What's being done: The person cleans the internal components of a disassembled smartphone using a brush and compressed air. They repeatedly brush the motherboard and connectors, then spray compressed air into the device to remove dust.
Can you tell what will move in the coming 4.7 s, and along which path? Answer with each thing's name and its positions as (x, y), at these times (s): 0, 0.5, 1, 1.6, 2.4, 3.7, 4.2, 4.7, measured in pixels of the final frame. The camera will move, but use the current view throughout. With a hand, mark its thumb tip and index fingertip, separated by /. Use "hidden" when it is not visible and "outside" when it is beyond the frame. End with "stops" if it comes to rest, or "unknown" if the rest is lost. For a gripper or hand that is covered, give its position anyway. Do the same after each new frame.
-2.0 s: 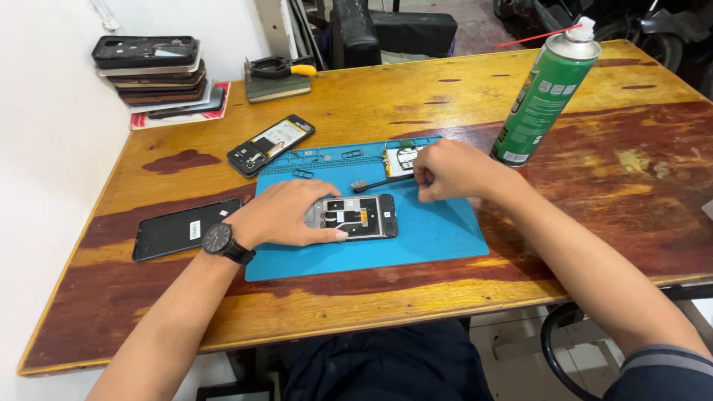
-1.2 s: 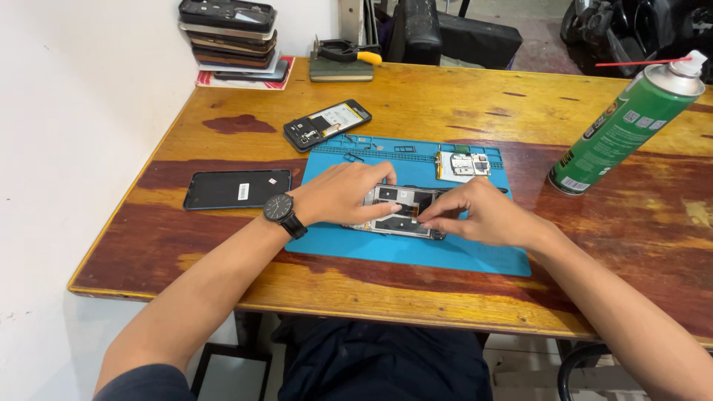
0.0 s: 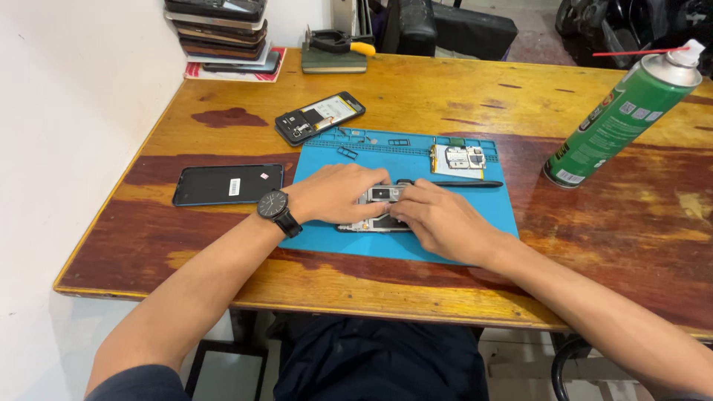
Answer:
right hand: (404, 220)/(393, 213) (404, 213)/(402, 208) (404, 218)/(392, 208) (406, 222)/(385, 207) (414, 223)/(393, 214) (428, 219)/(408, 209) (452, 221)/(429, 215) (437, 209)/(425, 205)

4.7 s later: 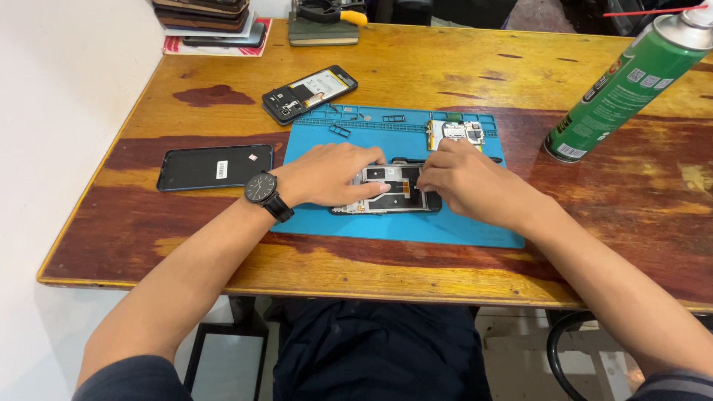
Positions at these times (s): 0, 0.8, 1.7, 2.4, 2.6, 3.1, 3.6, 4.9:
left hand: (386, 190)/(379, 170) (384, 191)/(377, 170) (384, 190)/(375, 171) (385, 189)/(377, 171) (384, 189)/(376, 171) (391, 199)/(391, 165) (381, 228)/(391, 174) (378, 226)/(389, 174)
right hand: (435, 191)/(423, 187) (439, 198)/(426, 193) (436, 198)/(431, 195) (432, 195)/(429, 194) (433, 203)/(425, 201) (446, 181)/(424, 178) (431, 184)/(416, 180) (422, 201)/(422, 190)

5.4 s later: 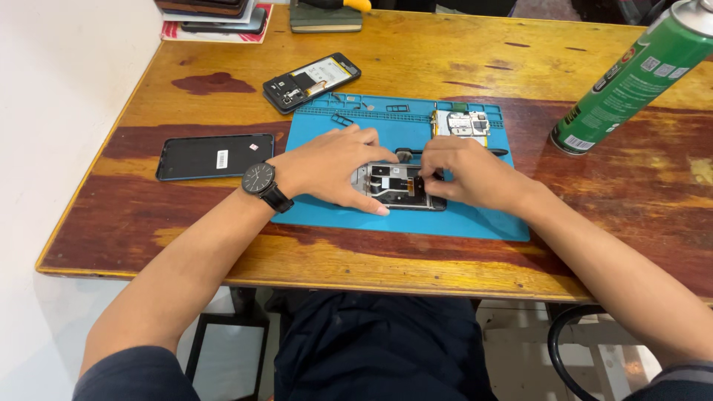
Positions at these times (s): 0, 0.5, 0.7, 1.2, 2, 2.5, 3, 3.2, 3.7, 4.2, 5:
left hand: (380, 218)/(392, 165) (381, 218)/(393, 165) (381, 217)/(393, 165) (405, 203)/(400, 160) (400, 181)/(394, 175) (401, 194)/(398, 185) (390, 226)/(405, 170) (389, 224)/(402, 173) stops
right hand: (428, 189)/(430, 180) (430, 179)/(428, 174) (429, 189)/(426, 181) (410, 171)/(412, 163) (413, 165)/(419, 161) (409, 186)/(412, 179) (429, 185)/(426, 178) (430, 189)/(425, 185) (427, 204)/(422, 199) (440, 191)/(426, 187) (431, 193)/(425, 192)

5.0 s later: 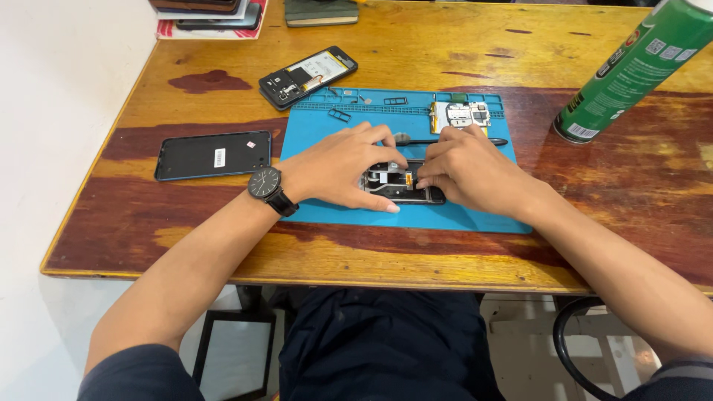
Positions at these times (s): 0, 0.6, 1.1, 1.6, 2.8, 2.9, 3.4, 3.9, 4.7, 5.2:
left hand: (391, 214)/(401, 169) (390, 214)/(400, 169) (390, 213)/(400, 169) (390, 213)/(400, 169) (391, 213)/(402, 169) (389, 213)/(398, 170) (389, 212)/(398, 167) (391, 213)/(401, 168) (390, 213)/(399, 168) (374, 213)/(385, 153)
right hand: (430, 185)/(424, 184) (436, 186)/(423, 187) (431, 179)/(423, 173) (442, 181)/(426, 178) (437, 186)/(421, 180) (434, 179)/(424, 175) (438, 188)/(426, 186) (433, 193)/(425, 191) (427, 192)/(421, 193) (419, 187)/(404, 179)

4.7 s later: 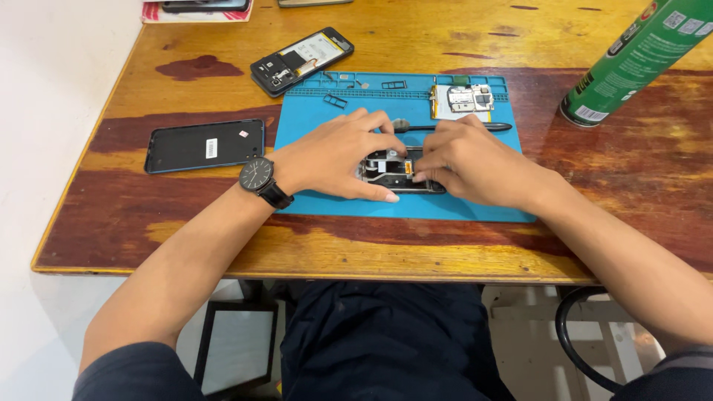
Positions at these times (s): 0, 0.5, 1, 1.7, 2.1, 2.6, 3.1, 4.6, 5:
left hand: (390, 203)/(400, 156) (374, 203)/(385, 140) (377, 202)/(387, 141) (374, 200)/(378, 140) (372, 197)/(375, 138) (377, 196)/(379, 136) (376, 196)/(377, 139) (375, 196)/(377, 136) (366, 169)/(381, 140)
right hand: (429, 181)/(422, 181) (421, 176)/(405, 167) (417, 173)/(404, 165) (423, 176)/(396, 167) (416, 175)/(393, 160) (415, 174)/(391, 164) (420, 171)/(389, 167) (418, 176)/(390, 172) (422, 179)/(391, 171)

